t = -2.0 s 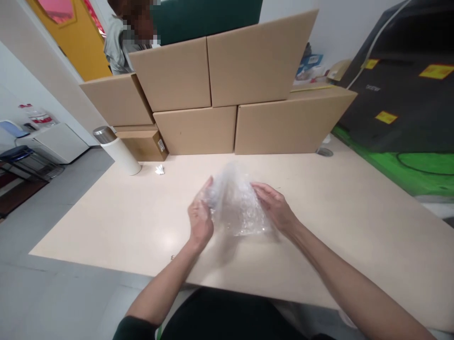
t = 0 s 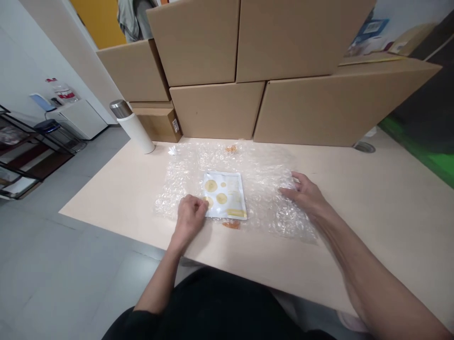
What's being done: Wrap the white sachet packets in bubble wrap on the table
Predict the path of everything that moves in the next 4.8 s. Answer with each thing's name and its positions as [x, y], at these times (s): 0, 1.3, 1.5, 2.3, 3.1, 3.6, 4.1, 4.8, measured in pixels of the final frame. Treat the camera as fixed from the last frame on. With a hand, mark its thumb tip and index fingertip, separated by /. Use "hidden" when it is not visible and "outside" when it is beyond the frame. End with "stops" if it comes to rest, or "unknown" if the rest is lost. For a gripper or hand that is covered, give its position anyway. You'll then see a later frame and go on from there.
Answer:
clear bubble wrap sheet: [238, 187] [228, 190] [234, 184] [241, 182] [264, 174] [272, 232] [256, 197] [252, 199]
white sachet packet with yellow circles: [225, 195] [193, 186] [216, 179] [225, 186] [261, 180] [255, 221] [251, 187] [247, 194]
left hand: [206, 201]/[202, 211] [179, 180]/[186, 182] [214, 185]/[222, 186] [209, 176]/[208, 170] [277, 206]/[278, 190] [221, 169]/[251, 183] [238, 188]/[226, 167] [233, 217]/[232, 171]
right hand: [276, 188]/[287, 172] [197, 185]/[190, 186] [226, 178]/[211, 185] [234, 176]/[226, 181] [265, 166]/[271, 168] [278, 192]/[274, 188] [260, 175]/[266, 164] [264, 215]/[260, 174]

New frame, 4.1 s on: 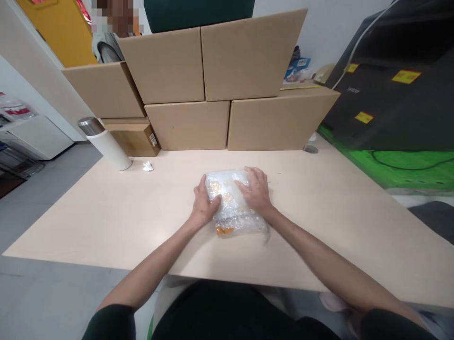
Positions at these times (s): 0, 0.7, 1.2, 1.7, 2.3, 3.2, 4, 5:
clear bubble wrap sheet: [236, 202] [232, 205] [232, 202] [234, 198] [218, 198] [226, 211] [243, 207] [228, 210]
white sachet packet with yellow circles: [231, 194] [228, 201] [228, 198] [228, 193] [194, 189] [206, 213] [222, 208] [183, 201]
left hand: [219, 196]/[206, 177] [217, 224]/[212, 181] [216, 221]/[213, 180] [235, 225]/[240, 205] [180, 199]/[179, 196] [143, 231]/[134, 221] [194, 213]/[189, 230] [159, 206]/[159, 211]
right hand: [237, 181]/[241, 171] [244, 218]/[237, 180] [241, 217]/[237, 180] [250, 185]/[250, 179] [270, 179]/[273, 172] [284, 178]/[285, 175] [276, 178]/[287, 173] [229, 187]/[225, 179]

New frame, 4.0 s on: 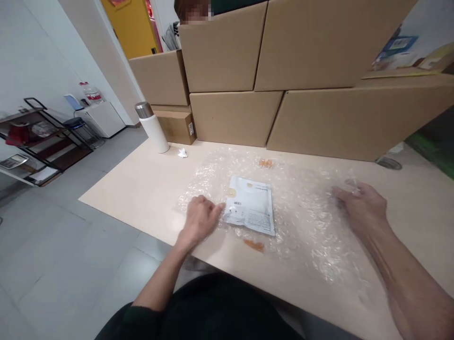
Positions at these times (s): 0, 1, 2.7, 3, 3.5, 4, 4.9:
clear bubble wrap sheet: [273, 210] [259, 208] [289, 190] [297, 189] [298, 186] [309, 256] [242, 270]
white sachet packet with yellow circles: [250, 205] [209, 190] [260, 197] [286, 192] [283, 190] [272, 230] [226, 261]
left hand: [221, 203]/[213, 218] [188, 189]/[187, 193] [254, 185]/[254, 175] [306, 215]/[312, 201] [302, 224]/[308, 208] [248, 170]/[273, 189] [273, 216]/[252, 223]
right hand: [326, 186]/[344, 182] [265, 184]/[261, 174] [271, 187]/[258, 185] [321, 204]/[314, 201] [290, 181]/[296, 184] [317, 214]/[305, 206] [289, 280]/[277, 288]

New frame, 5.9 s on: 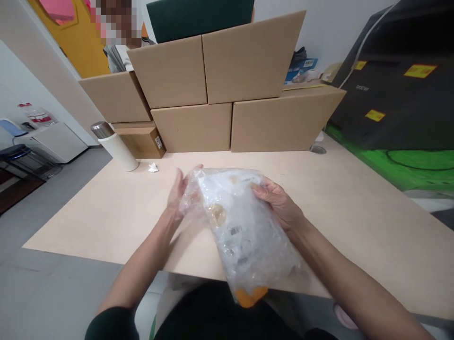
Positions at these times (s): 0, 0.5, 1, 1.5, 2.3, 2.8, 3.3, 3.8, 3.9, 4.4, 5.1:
clear bubble wrap sheet: [241, 231] [240, 206] [230, 201] stops
white sachet packet with yellow circles: [238, 220] [234, 199] [228, 195] stops
left hand: [174, 167]/[199, 163] [210, 184]/[228, 184] [216, 195]/[205, 175] [219, 203]/[223, 186] [220, 203]/[217, 179] [219, 210]/[214, 175] [225, 213]/[215, 180] [223, 213]/[215, 179] [223, 212]/[215, 179] stops
right hand: [249, 186]/[246, 181] [241, 177]/[244, 177] [235, 179]/[242, 178] [221, 203]/[222, 182] [230, 201]/[230, 178] [231, 217]/[233, 181] [234, 213]/[233, 179] [232, 212]/[225, 189] [232, 212]/[226, 188] [228, 208]/[224, 190] [233, 200]/[231, 183]

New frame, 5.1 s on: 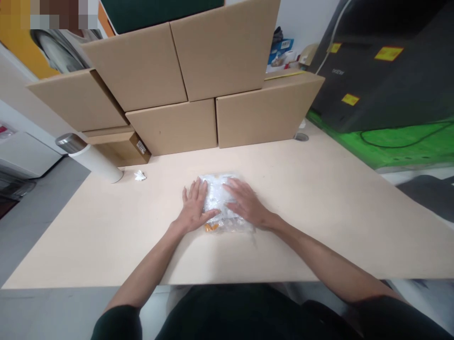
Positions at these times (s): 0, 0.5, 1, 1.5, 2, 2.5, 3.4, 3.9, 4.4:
clear bubble wrap sheet: [223, 204] [229, 203] [225, 212] [225, 212] [218, 211] [236, 195] [253, 210] [210, 192] [210, 212]
white sachet packet with yellow circles: [221, 198] [227, 198] [223, 204] [221, 205] [220, 207] [233, 189] [235, 197] [195, 203] [204, 225]
left hand: [218, 211]/[207, 182] [223, 215]/[216, 187] [221, 217]/[212, 185] [224, 215]/[226, 199] [168, 183]/[180, 171] [233, 235]/[229, 196] [219, 205]/[224, 178] [191, 192]/[183, 190] [188, 196]/[203, 201]
right hand: [227, 202]/[223, 184] [243, 182]/[242, 175] [238, 187]/[236, 189] [237, 190]/[236, 174] [239, 189]/[235, 188] [247, 174]/[243, 181] [246, 190]/[234, 181] [262, 126]/[255, 121] [198, 197]/[203, 192]

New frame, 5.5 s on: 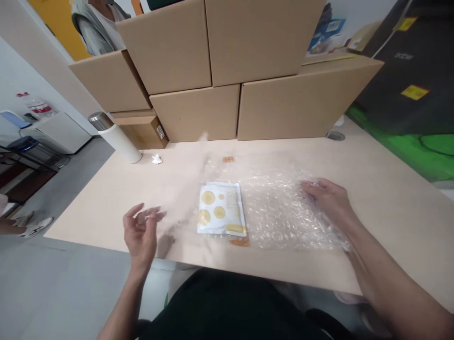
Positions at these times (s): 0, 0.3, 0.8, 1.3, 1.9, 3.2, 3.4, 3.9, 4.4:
clear bubble wrap sheet: [248, 201] [248, 200] [251, 200] [251, 201] [232, 204] [262, 183] [268, 179] [269, 178] [270, 226]
white sachet packet with yellow circles: [221, 209] [221, 209] [205, 204] [180, 206] [170, 206] [255, 197] [272, 186] [272, 186] [263, 222]
left hand: [155, 214]/[143, 204] [175, 219]/[176, 216] [191, 204]/[187, 216] [167, 209]/[164, 217] [174, 204]/[163, 212] [245, 198]/[246, 181] [284, 213]/[289, 193] [283, 220]/[286, 201] [236, 180]/[251, 176]
right hand: [299, 184]/[303, 186] [301, 186]/[306, 185] [301, 190]/[305, 187] [305, 186]/[310, 177] [178, 212]/[177, 209] [257, 187]/[242, 188] [289, 195]/[279, 195] [275, 175]/[278, 180] [274, 210]/[266, 204]

